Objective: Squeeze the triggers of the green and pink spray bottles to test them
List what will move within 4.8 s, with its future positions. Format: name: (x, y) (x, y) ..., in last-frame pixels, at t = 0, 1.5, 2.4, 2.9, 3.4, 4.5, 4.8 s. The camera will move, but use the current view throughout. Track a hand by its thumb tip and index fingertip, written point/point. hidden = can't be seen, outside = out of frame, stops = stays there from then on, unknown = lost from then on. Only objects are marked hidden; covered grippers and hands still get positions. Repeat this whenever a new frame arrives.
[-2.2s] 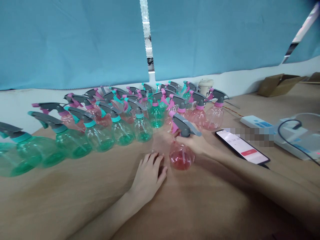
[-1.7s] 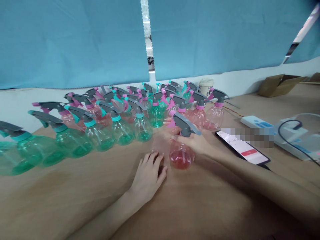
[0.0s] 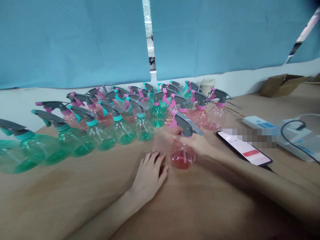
pink spray bottle with grey head: (183, 146) (185, 147) (183, 147) (181, 147) (179, 148) (162, 123) (162, 121)
right hand: (174, 137)/(177, 139) (177, 138)/(179, 139) (175, 135)/(175, 121) unknown

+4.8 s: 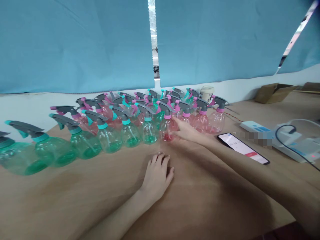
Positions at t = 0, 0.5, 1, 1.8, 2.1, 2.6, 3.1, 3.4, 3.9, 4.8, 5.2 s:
pink spray bottle with grey head: (186, 120) (186, 120) (186, 120) (189, 117) (189, 119) (210, 143) (220, 163) (217, 161) (194, 148) (191, 144) (191, 144)
left hand: (171, 168)/(171, 159) (181, 152)/(182, 143) (187, 128)/(183, 113) (195, 117)/(189, 111) (192, 115)/(188, 111) (213, 139)/(203, 135) (217, 174)/(207, 162) (181, 166)/(182, 154) (165, 162)/(165, 152) stops
right hand: (172, 132)/(171, 117) (222, 136)/(223, 130) (243, 154)/(257, 140) (249, 152)/(263, 133) (245, 150)/(257, 131) (228, 150)/(222, 127) (213, 150)/(208, 139) (207, 149)/(199, 139) (190, 138)/(187, 139) (187, 136)/(187, 139) (187, 135)/(185, 140)

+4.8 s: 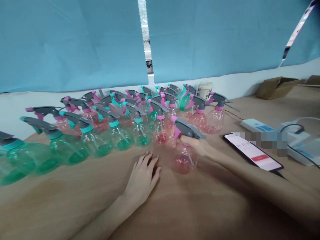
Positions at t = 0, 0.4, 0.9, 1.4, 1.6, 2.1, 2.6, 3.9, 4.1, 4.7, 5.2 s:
right hand: (180, 140)/(179, 145) (180, 140)/(178, 146) (177, 140)/(176, 141) (176, 144)/(169, 137) (176, 146)/(167, 140) (178, 146)/(175, 147) (177, 144)/(179, 144) (180, 143)/(183, 143) (180, 144)/(181, 146) stops

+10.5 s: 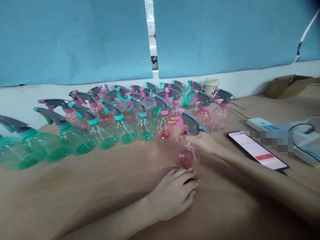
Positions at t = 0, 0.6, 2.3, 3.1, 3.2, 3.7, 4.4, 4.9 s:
left hand: (195, 192)/(201, 185) (173, 164)/(172, 154) stops

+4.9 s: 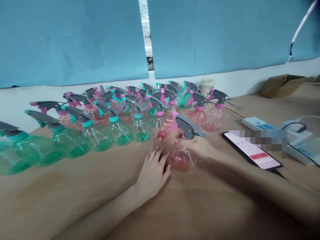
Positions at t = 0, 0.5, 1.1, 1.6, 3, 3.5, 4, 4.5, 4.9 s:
pink spray bottle with grey head: (185, 149) (184, 148) (183, 146) (188, 138) (180, 117) stops
pink spray bottle with grey head: (198, 115) (198, 115) (198, 115) (198, 115) (198, 115) (197, 115) (210, 134) (199, 155) (180, 167)
left hand: (169, 166)/(169, 157) (169, 166)/(168, 156) (168, 165)/(168, 156) (169, 165)/(168, 155) (168, 164)/(168, 154) (173, 163)/(176, 157) (200, 157)/(190, 136) (204, 176)/(191, 142) (186, 191)/(174, 152)

